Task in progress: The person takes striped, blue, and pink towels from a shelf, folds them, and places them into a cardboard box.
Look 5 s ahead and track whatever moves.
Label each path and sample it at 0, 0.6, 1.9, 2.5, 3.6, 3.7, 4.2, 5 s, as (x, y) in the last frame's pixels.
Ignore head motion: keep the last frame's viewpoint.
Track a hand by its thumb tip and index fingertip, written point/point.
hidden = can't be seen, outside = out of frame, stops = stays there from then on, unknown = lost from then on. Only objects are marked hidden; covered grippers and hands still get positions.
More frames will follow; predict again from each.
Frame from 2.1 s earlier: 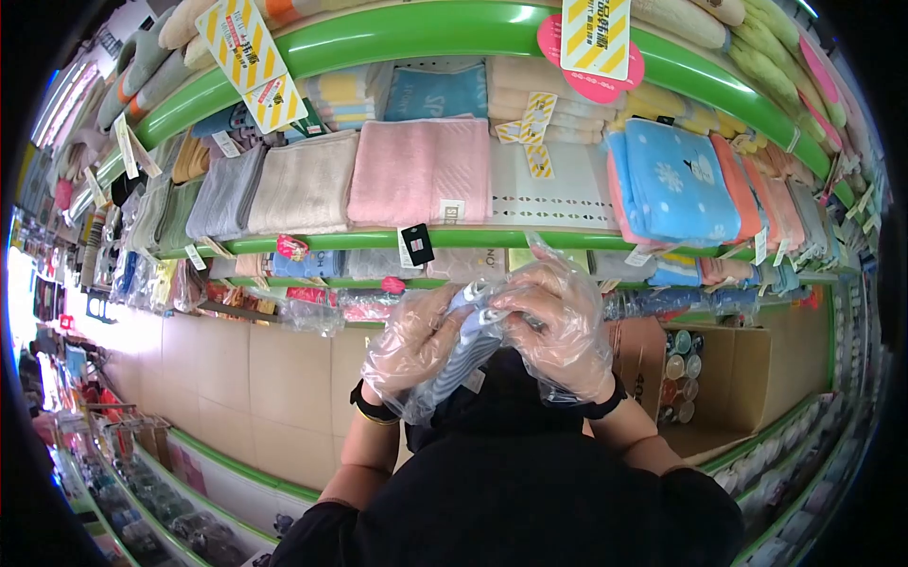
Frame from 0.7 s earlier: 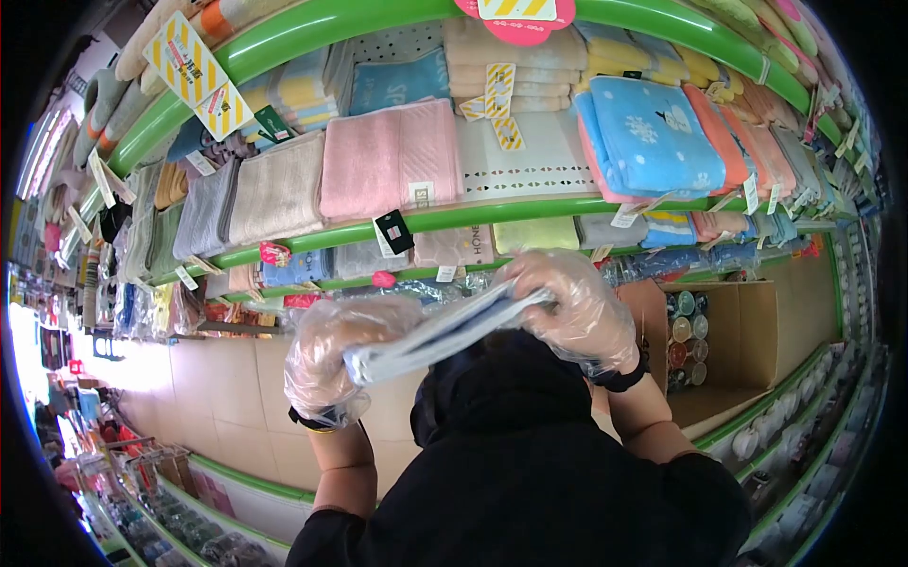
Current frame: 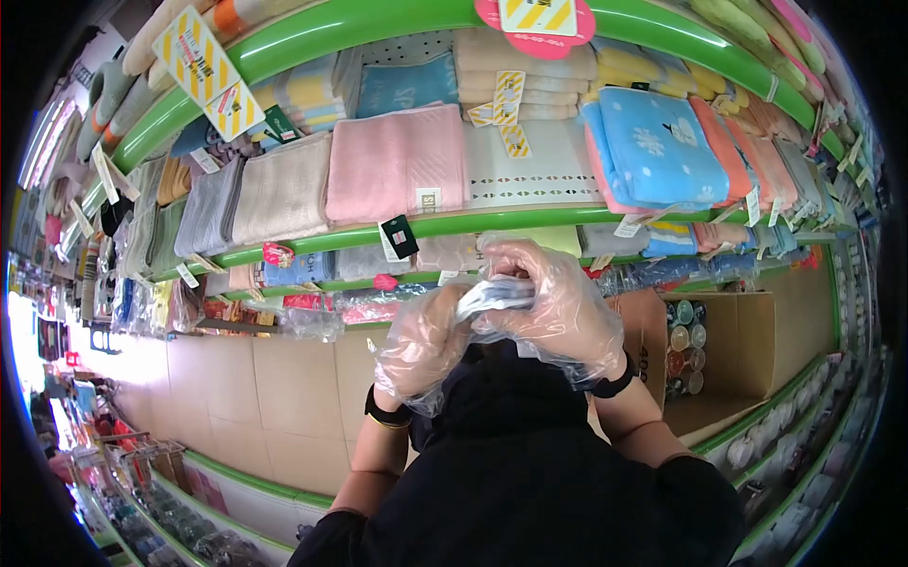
blue and white striped towels: (494, 299) (490, 326) (511, 292) (566, 297) (767, 308) (806, 313) (743, 346) (656, 329)
left hand: (466, 324)/(467, 291) (470, 324)/(469, 283) (441, 315)/(431, 287) (507, 298)/(505, 277) (643, 326)/(648, 291) (668, 327)/(678, 282) (642, 294)/(639, 239) (609, 302)/(599, 258)
right hand: (492, 316)/(491, 259) (505, 305)/(504, 287) (577, 282)/(581, 250) (575, 308)/(575, 253) (744, 346)/(746, 331) (768, 356)/(771, 344) (714, 364)/(718, 354) (648, 342)/(649, 325)

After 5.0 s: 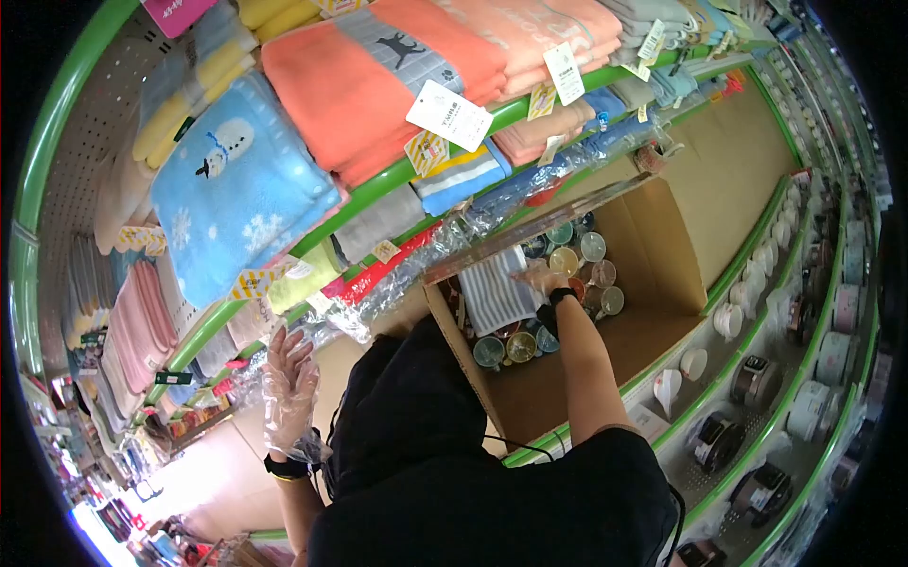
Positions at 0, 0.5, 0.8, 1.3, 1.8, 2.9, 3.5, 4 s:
blue snowman towels: (238, 191) (238, 191) (238, 191) (238, 191) (229, 189) (208, 369) (251, 447) (305, 469)
left hand: (310, 369)/(279, 327) (325, 369)/(294, 333) (310, 371)/(270, 336) (216, 369)/(202, 345) (197, 364)/(195, 345) (170, 415)/(167, 367) (219, 493)/(196, 427) (280, 512)/(248, 455)
right hand: (517, 288)/(513, 267) (516, 260)/(523, 258) (515, 259)/(536, 248) (553, 239)/(577, 212) (228, 282)/(168, 242) (224, 472)/(184, 449) (228, 472)/(200, 451) (271, 486)/(267, 483)

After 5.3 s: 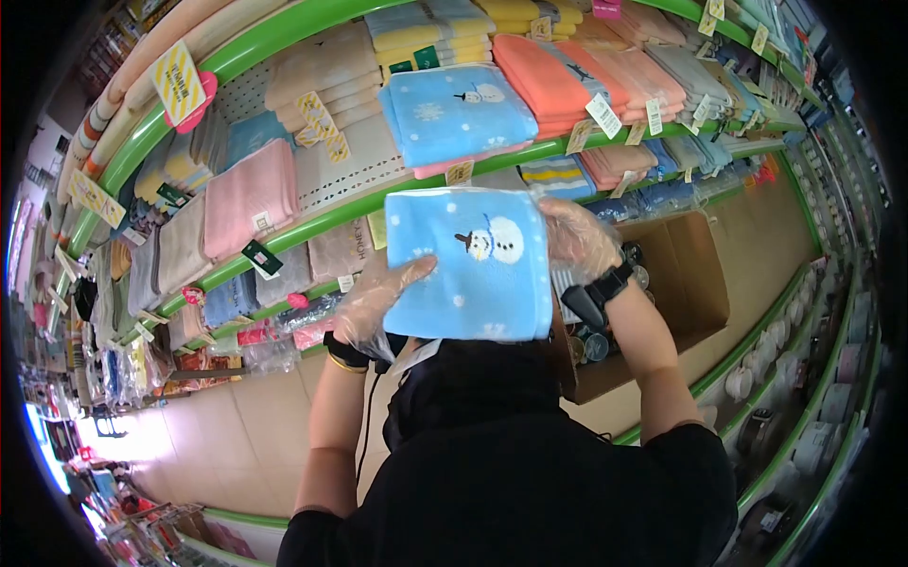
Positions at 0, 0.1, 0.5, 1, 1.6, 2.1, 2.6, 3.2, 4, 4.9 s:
blue snowman towels: (468, 265) (468, 268) (526, 306) (577, 347) (668, 280) (621, 279) stops
blue snowman towels: (460, 113) (460, 113) (460, 113) (460, 113) (460, 113) (460, 113) (460, 113) (460, 113) (441, 116) (387, 308)
left hand: (435, 265)/(432, 255) (446, 266)/(438, 256) (505, 279)/(504, 273) (591, 338)/(604, 301) (547, 311)/(544, 261) (504, 322)/(488, 281) (522, 293)/(506, 243) (468, 144)/(411, 98) (432, 130)/(441, 113) (356, 283)/(356, 260)
right hand: (537, 205)/(512, 204) (549, 225)/(521, 215) (581, 294)/(576, 273) (627, 348)/(651, 294) (669, 286)/(670, 277) (639, 279)/(644, 266) (635, 272)/(643, 266) (652, 132)/(655, 114) (492, 119)/(505, 50) (396, 282)/(373, 262)

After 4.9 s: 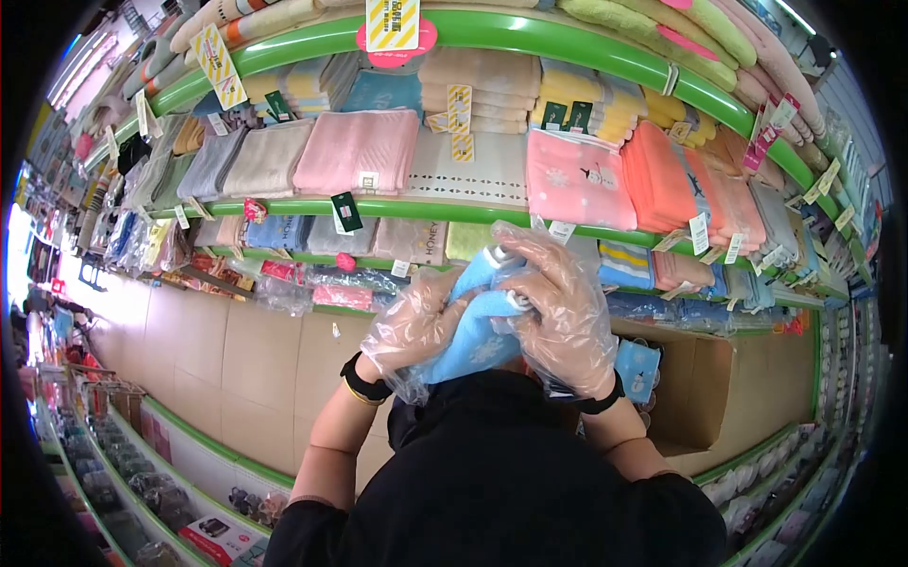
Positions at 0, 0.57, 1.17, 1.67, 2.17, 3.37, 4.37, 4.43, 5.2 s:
blue snowman towels: (478, 323) (505, 345) (530, 322) (516, 299) (532, 332) (529, 325) (640, 434) (652, 433) (647, 364)
left hand: (477, 295)/(476, 271) (507, 374)/(505, 306) (492, 326)/(483, 286) (509, 324)/(506, 281) (475, 335)/(460, 279) (459, 299)/(469, 292) (620, 409)/(628, 383) (622, 400)/(632, 373) (410, 326)/(384, 305)
right hand: (512, 310)/(509, 287) (500, 312)/(528, 259) (558, 319)/(555, 269) (527, 317)/(526, 266) (632, 309)/(568, 276) (572, 299)/(566, 275) (625, 450)/(628, 434) (638, 447)/(643, 432) (642, 377)/(638, 380)

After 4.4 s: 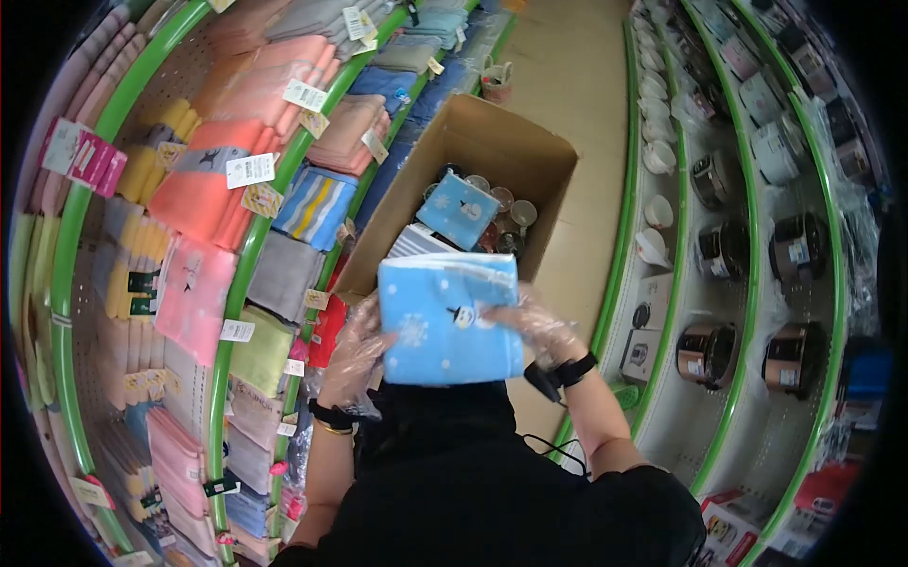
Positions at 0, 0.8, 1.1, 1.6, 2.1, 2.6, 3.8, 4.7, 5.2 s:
blue snowman towels: (450, 320) (441, 203) (448, 208) (448, 205) (434, 226) stops
pink snowman towels: (194, 301) (194, 301) (194, 301) (194, 301) (194, 301) (192, 292) (233, 477) stops
left hand: (396, 340)/(384, 300) (305, 478)/(292, 482) (315, 479)/(302, 483) (314, 468)/(300, 467) (219, 438)/(183, 439) (190, 323)/(185, 310) (259, 490)/(236, 488) (280, 501)/(241, 487) (263, 500)/(226, 487)
right hand: (484, 316)/(477, 290) (464, 205)/(469, 206) (473, 212)/(473, 216) (476, 202)/(474, 208) (459, 180)/(466, 185) (252, 279)/(236, 249) (223, 467)/(184, 419) (220, 475)/(213, 450) (199, 435)/(189, 416)

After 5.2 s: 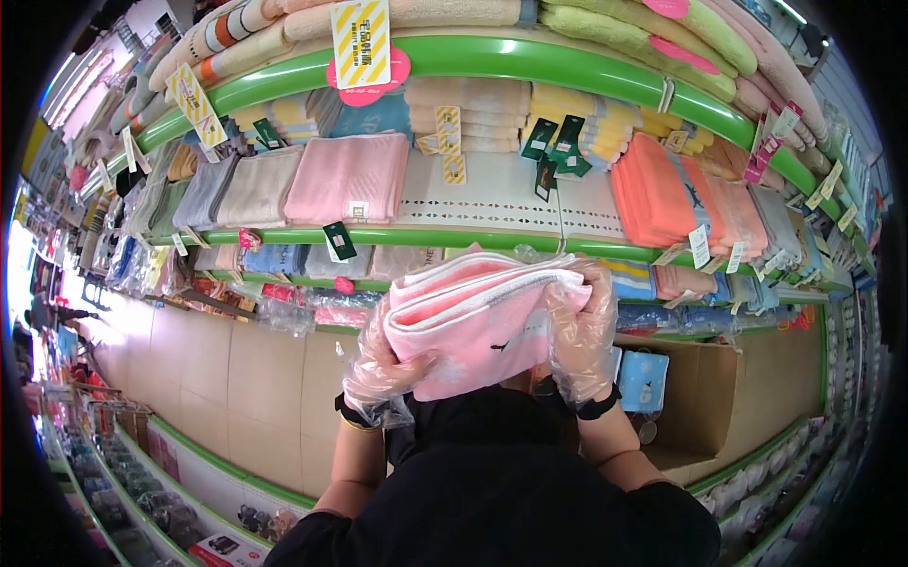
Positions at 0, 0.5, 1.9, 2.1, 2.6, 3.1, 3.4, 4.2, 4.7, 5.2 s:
pink snowman towels: (480, 323) (473, 342) (440, 347) (406, 367) (437, 366) (519, 345) (532, 349) (585, 418) (656, 428) (670, 386)
left hand: (436, 352)/(415, 290) (448, 389)/(432, 346) (385, 360)/(379, 321) (357, 365)/(344, 325) (391, 371)/(387, 331) (464, 309)/(464, 283) (468, 300)/(466, 278) (554, 388)/(561, 373) (592, 410)/(595, 382) (524, 385)/(523, 362)
right hand: (546, 287)/(565, 271) (517, 335)/(491, 264) (500, 333)/(495, 285) (468, 335)/(452, 280) (492, 348)/(489, 291) (581, 323)/(589, 306) (602, 331)/(630, 301) (619, 423)/(627, 398) (687, 431)/(690, 421) (687, 390)/(687, 388)

